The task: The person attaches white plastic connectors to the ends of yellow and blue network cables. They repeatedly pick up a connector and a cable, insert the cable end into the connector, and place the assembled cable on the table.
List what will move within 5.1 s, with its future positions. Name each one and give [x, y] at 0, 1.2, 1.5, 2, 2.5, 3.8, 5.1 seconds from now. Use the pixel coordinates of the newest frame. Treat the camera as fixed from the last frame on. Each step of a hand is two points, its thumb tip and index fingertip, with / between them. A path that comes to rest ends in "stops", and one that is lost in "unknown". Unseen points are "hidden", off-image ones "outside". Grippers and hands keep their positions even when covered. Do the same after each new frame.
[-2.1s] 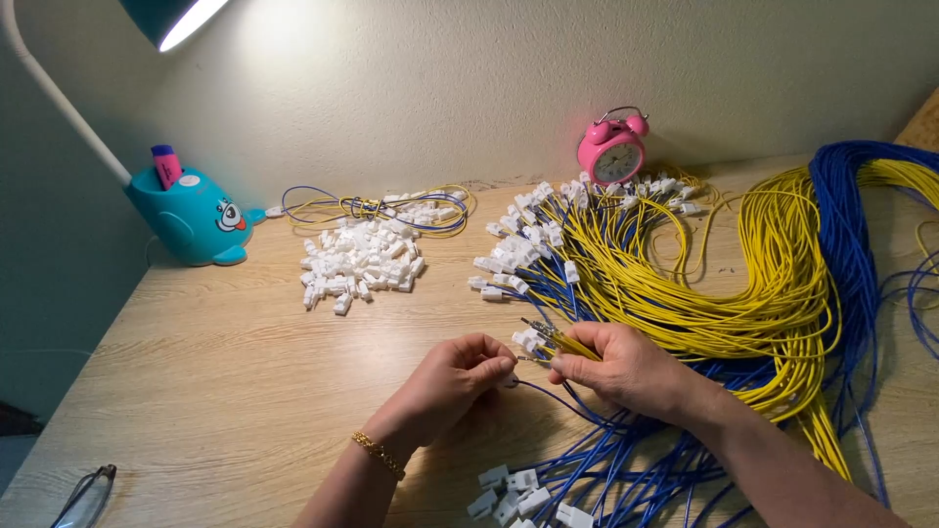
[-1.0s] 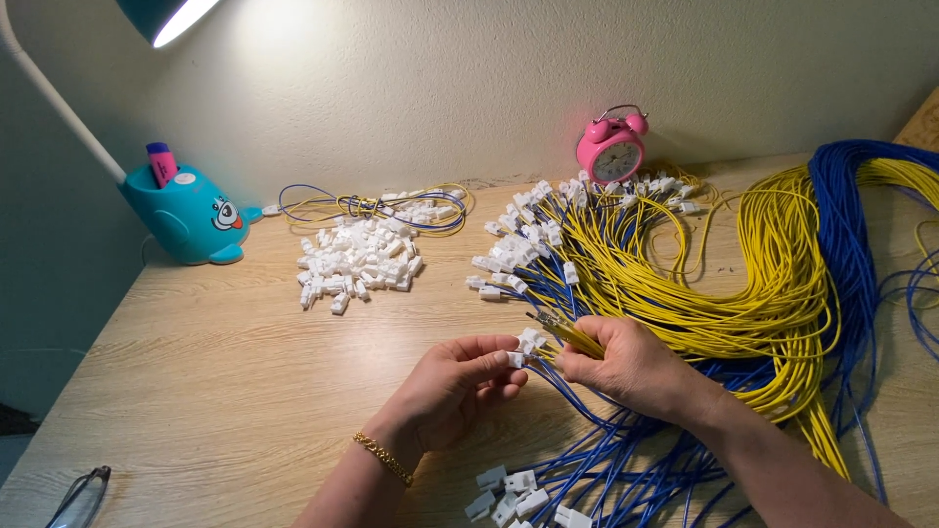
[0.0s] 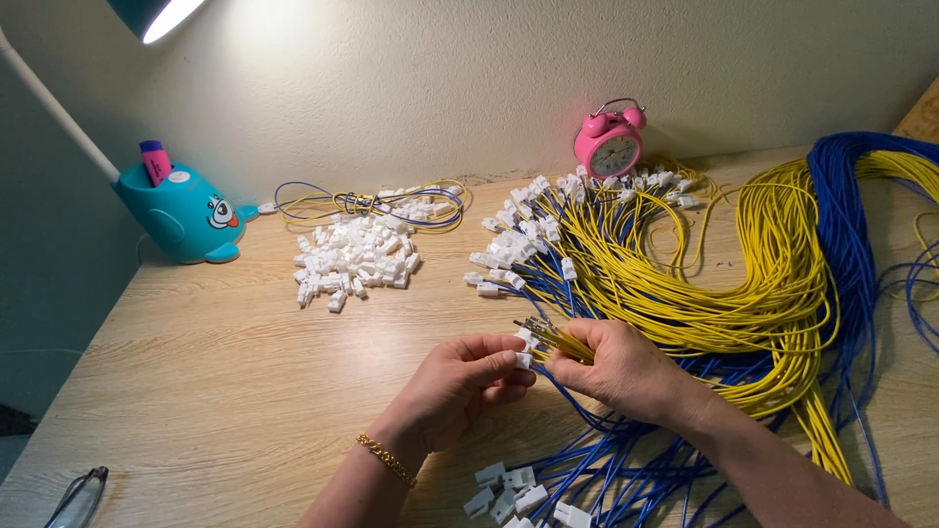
bunch of yellow cables: [568, 345] [566, 332] [560, 343] [558, 335] [566, 315] [576, 328] [580, 330]
blue cable with white connector: hidden hidden hidden hidden hidden [501, 471] [511, 349]
left hand: [517, 357]/[524, 348] [506, 347]/[511, 338] [523, 340]/[525, 336] [523, 344]/[522, 349] [521, 339]/[519, 354] [498, 476]/[503, 471] [505, 333]/[515, 334]
right hand: [553, 363]/[571, 372] [549, 345]/[550, 359] [541, 359]/[559, 379] [548, 351]/[560, 370] [557, 329]/[558, 346] [554, 340]/[545, 344] [560, 347]/[568, 360]

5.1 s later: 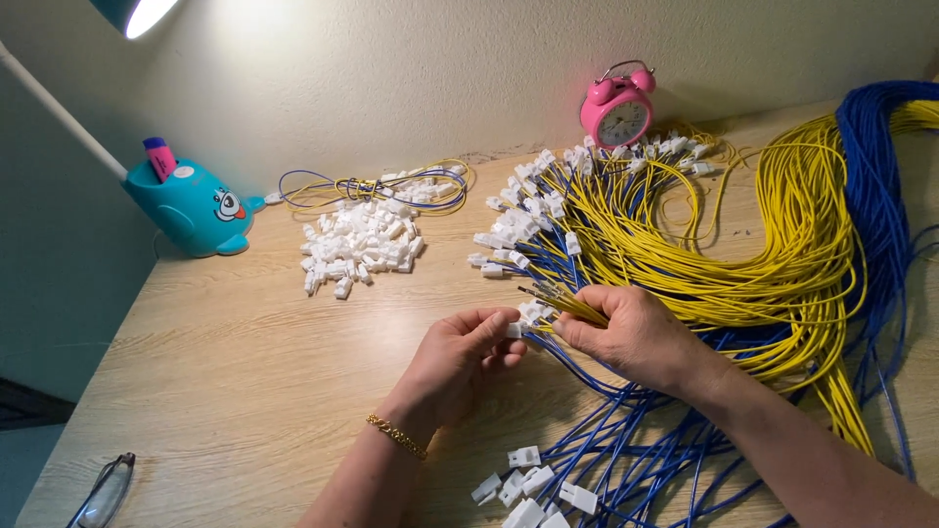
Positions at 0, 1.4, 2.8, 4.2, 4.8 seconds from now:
left hand: [506, 315]/[518, 316] [519, 319]/[525, 328] [520, 326]/[531, 315] stops
right hand: [561, 327]/[570, 340] [553, 337]/[569, 347] [556, 324]/[589, 340] stops

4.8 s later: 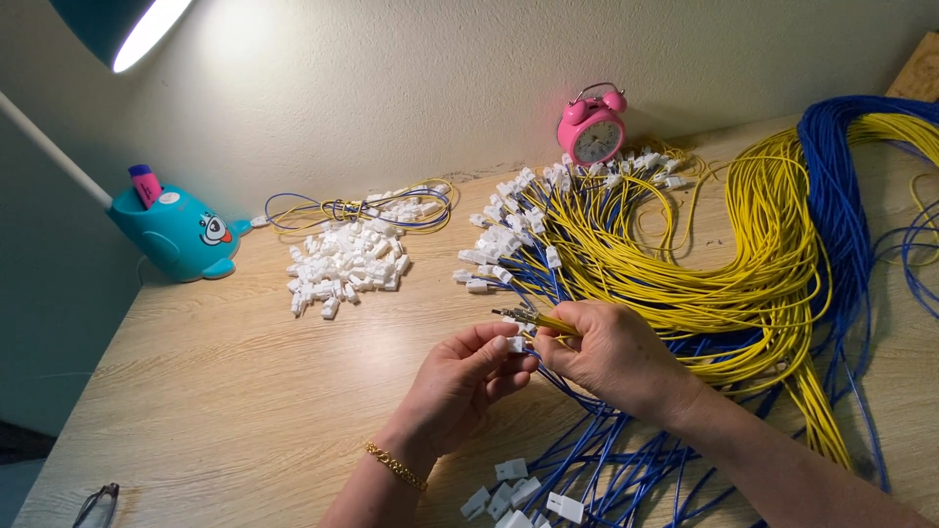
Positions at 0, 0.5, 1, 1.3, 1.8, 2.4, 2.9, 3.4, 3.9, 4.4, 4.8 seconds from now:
bunch of yellow cables: [553, 324] [551, 323] [551, 330] [551, 327] [551, 320] [555, 321] [560, 314] [568, 297] [570, 308] [571, 312] [571, 317]
left hand: [503, 342]/[515, 332] [503, 344]/[513, 331] [506, 344]/[513, 336] [510, 342]/[516, 334] [496, 325]/[500, 308] [493, 317]/[499, 328] [494, 320]/[498, 319] [502, 329]/[491, 316] [475, 309]/[496, 308] [495, 321]/[502, 332] [507, 325]/[508, 332]
right hand: [542, 341]/[571, 352] [538, 341]/[563, 353] [537, 341]/[557, 354] [536, 339]/[569, 352] [535, 335]/[538, 355] [536, 333]/[522, 345] [538, 324]/[545, 342] [550, 307]/[549, 321] [542, 320]/[546, 334] [540, 328]/[545, 333] [531, 327]/[537, 342]

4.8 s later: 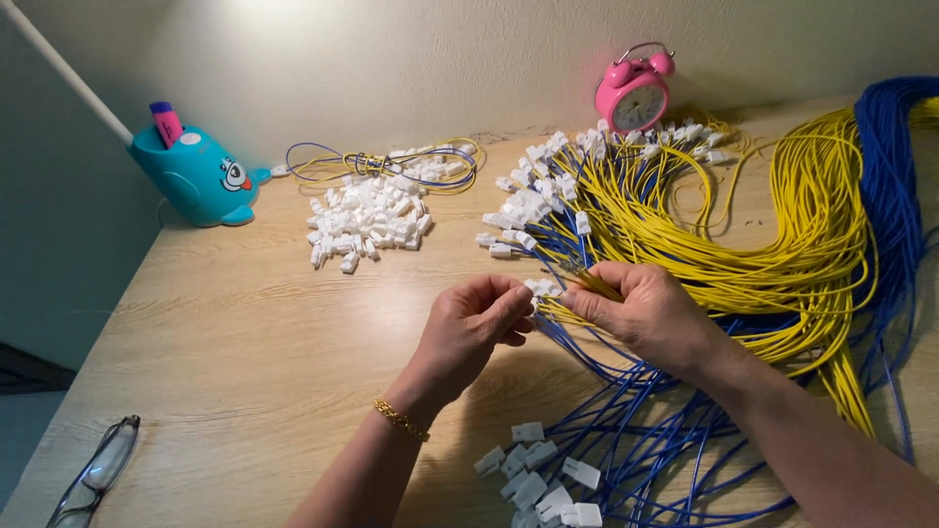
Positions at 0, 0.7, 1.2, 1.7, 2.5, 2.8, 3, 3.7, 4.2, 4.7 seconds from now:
bunch of yellow cables: [597, 285] [598, 276] [595, 284] [598, 285] [590, 292] [591, 294] [589, 294] [590, 281] [564, 300] [586, 293]
blue cable with white connector: [489, 461] [486, 448] [505, 300] [511, 302] [519, 302] [525, 309] [524, 309] [502, 305] hidden hidden
left hand: [528, 289]/[527, 297] [471, 463]/[483, 449] [503, 303]/[501, 296] [503, 301]/[506, 296] [509, 302]/[511, 300] [517, 308]/[520, 306] [517, 306]/[521, 308] [495, 299]/[493, 299] [517, 302]/[523, 305] [520, 307]/[524, 308]
right hand: [554, 292]/[558, 308] [566, 289]/[571, 300] [557, 293]/[558, 308] [572, 300]/[572, 312] [567, 314]/[563, 320] [559, 309]/[566, 318] [556, 309]/[570, 323] [560, 287]/[570, 305] [548, 314]/[541, 328] [554, 306]/[568, 321]

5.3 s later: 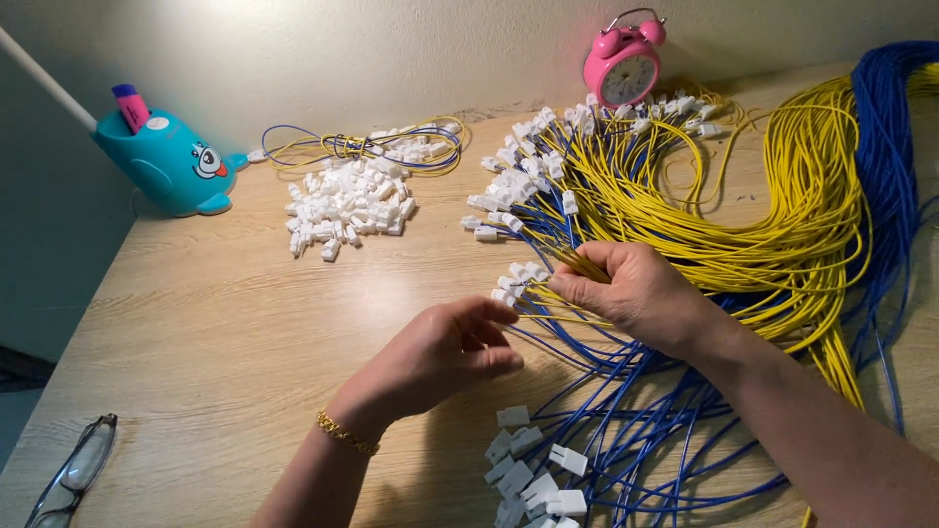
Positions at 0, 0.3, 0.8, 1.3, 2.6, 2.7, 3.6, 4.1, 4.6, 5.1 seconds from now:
bunch of yellow cables: [584, 265] [584, 265] [585, 264] [584, 267] [583, 275] [583, 276] [567, 284] [565, 283] [564, 288] [565, 291]
blue cable with white connector: hidden hidden hidden [539, 398] [497, 284] [500, 285] [507, 292] [508, 295] [512, 297] [518, 299]
left hand: [522, 361]/[516, 326] [523, 423]/[521, 424] [565, 438]/[515, 459] [529, 398]/[521, 407] [485, 279]/[499, 263] [488, 278]/[504, 265] [492, 276]/[509, 283] [494, 276]/[510, 284] [499, 279]/[513, 289] [508, 283]/[512, 296]
right hand: [550, 281]/[551, 291] [552, 279]/[555, 286] [553, 278]/[552, 285] [549, 279]/[560, 295] [553, 291]/[561, 295] [553, 289]/[563, 296] [553, 297]/[563, 303] [543, 296]/[559, 302] [544, 303]/[563, 307] [545, 306]/[566, 309]

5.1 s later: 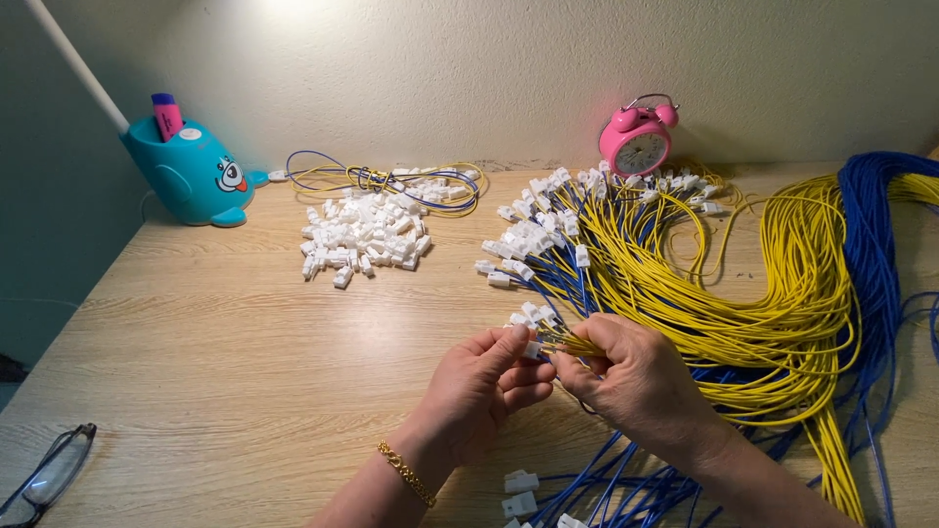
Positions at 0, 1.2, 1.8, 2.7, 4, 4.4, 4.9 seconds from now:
bunch of yellow cables: [581, 346] [572, 332] [567, 343] [607, 312] [585, 338] stops
blue cable with white connector: [533, 349] [495, 343] [495, 343] [495, 343] [495, 343] hidden hidden
blue cable with white connector: hidden hidden hidden [523, 481] [514, 405] [507, 353] [502, 333]
blue cable with white connector: hidden hidden hidden [523, 503] [517, 411] [470, 468] [470, 468]
left hand: [526, 332]/[527, 345] [539, 335]/[538, 324] [533, 333]/[536, 340] [561, 397]/[548, 383] [498, 418]/[510, 421] [507, 347]/[495, 356] [494, 335]/[517, 316]
right hand: [560, 359]/[580, 364] [556, 344]/[566, 357] [551, 356]/[546, 364] [578, 312]/[575, 334] [558, 340]/[569, 365] [555, 341]/[556, 359] [560, 338]/[566, 358]

